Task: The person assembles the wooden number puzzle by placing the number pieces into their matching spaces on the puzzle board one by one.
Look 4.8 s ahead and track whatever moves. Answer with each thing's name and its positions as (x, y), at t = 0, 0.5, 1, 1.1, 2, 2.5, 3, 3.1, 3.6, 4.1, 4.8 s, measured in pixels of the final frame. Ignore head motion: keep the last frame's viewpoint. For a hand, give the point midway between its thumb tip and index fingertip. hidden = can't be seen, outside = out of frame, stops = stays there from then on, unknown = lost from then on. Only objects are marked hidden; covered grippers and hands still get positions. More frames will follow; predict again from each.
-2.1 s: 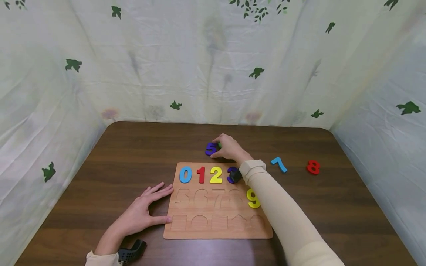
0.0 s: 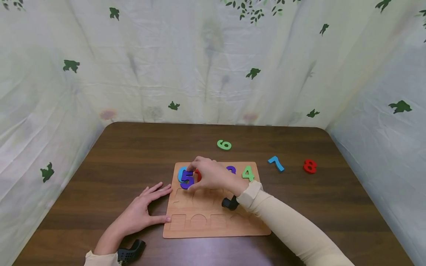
purple number 5 piece: (187, 180) (183, 195) (182, 197) stops
right hand: (181, 181) (178, 196) (176, 198) (176, 198) (175, 198) (187, 168) (211, 145) (212, 145) stops

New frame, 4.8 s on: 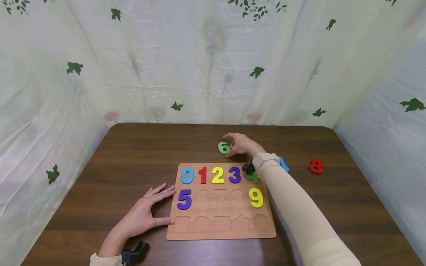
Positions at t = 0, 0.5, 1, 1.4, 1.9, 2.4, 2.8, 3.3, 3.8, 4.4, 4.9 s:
green number 6 piece: (224, 148) (223, 147) (223, 148) (223, 148) (225, 148) (226, 151) (222, 160) (211, 184) (205, 197) (203, 199) (203, 200)
right hand: (218, 146) (216, 147) (216, 148) (216, 149) (218, 149) (219, 152) (214, 162) (204, 186) (198, 199) stops

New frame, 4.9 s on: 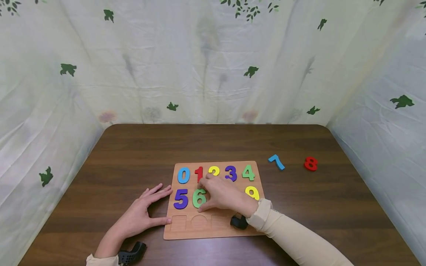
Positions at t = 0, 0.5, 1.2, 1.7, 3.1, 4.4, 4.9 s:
right hand: (192, 201) (198, 189) (235, 157) (254, 150) (269, 158) (268, 163) (268, 163)

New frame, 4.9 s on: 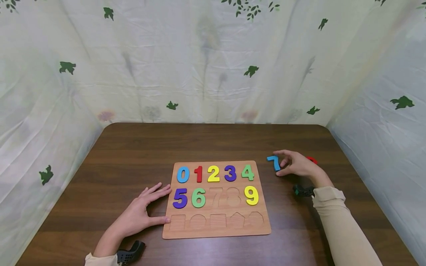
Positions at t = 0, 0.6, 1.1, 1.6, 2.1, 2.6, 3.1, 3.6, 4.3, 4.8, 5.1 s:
blue number 7 piece: (275, 163) (275, 162) (273, 163) (268, 162) (262, 162) (253, 165) (239, 176) (224, 188) (217, 195) stops
right hand: (268, 163) (267, 163) (265, 164) (261, 164) (255, 164) (247, 168) (232, 179) (216, 192) (209, 198) stops

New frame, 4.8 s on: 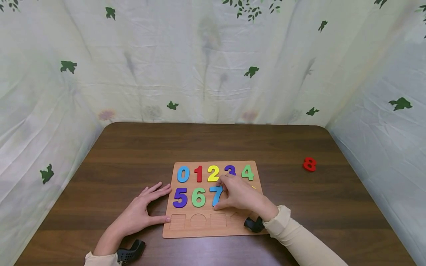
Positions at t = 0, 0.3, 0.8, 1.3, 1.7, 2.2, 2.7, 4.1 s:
right hand: (209, 197) (210, 196) (238, 174) (281, 157) (296, 155) (300, 157) (299, 161) (300, 163)

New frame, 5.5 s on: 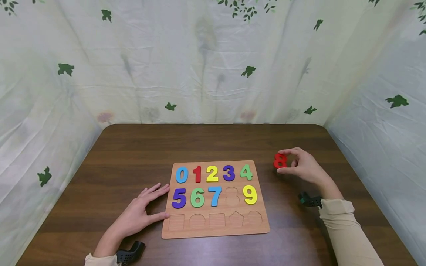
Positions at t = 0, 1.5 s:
red number 8 piece: (280, 161) (233, 194)
right hand: (272, 162) (224, 196)

